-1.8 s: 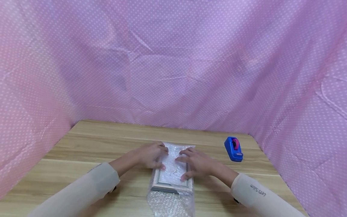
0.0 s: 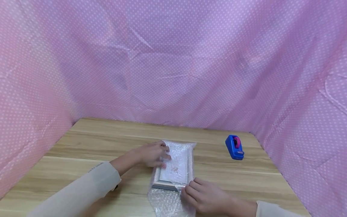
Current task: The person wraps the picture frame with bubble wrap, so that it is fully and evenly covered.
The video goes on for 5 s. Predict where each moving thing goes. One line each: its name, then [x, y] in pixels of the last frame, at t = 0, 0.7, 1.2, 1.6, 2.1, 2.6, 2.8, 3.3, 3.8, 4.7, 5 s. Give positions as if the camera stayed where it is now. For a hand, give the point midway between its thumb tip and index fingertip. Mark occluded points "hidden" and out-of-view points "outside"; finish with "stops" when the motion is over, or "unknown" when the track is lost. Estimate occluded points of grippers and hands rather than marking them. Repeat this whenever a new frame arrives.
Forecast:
left hand: [167, 165] [167, 165] [168, 164] [170, 171] [169, 170] [170, 170] [171, 169] [173, 171] [172, 175] [171, 173] [171, 172]
right hand: [182, 201] [187, 182] [187, 179] [185, 178] [182, 166] [178, 166] stops

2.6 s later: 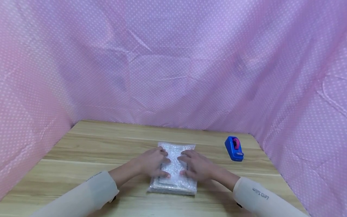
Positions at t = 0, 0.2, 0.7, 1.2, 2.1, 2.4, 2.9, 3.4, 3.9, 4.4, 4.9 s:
right hand: [177, 167] [177, 167] [177, 167] [177, 168] [178, 167] [178, 167] [181, 164] [219, 146] [244, 150] [239, 152] [239, 151]

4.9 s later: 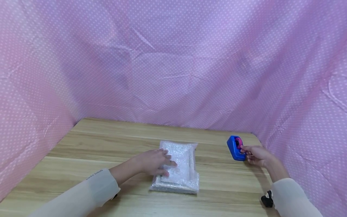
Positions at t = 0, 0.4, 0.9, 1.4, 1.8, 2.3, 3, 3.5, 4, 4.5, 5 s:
strip of clear tape: hidden hidden hidden hidden [244, 156] [243, 158] [245, 159] [245, 159] [245, 161] [245, 163] [224, 157]
right hand: [241, 150] [241, 149] [244, 149] [245, 154] [247, 158] [247, 163] [246, 165] [249, 167] unknown

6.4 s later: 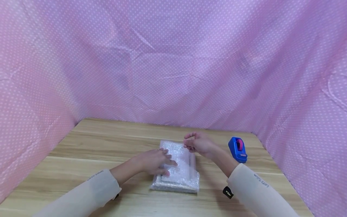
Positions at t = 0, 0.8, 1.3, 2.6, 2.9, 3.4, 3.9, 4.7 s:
strip of clear tape: [184, 142] [183, 163] [182, 164] [180, 162] [179, 161] [178, 160] stops
right hand: [183, 142] [183, 163] [184, 167] [181, 169] [180, 168] [179, 165] stops

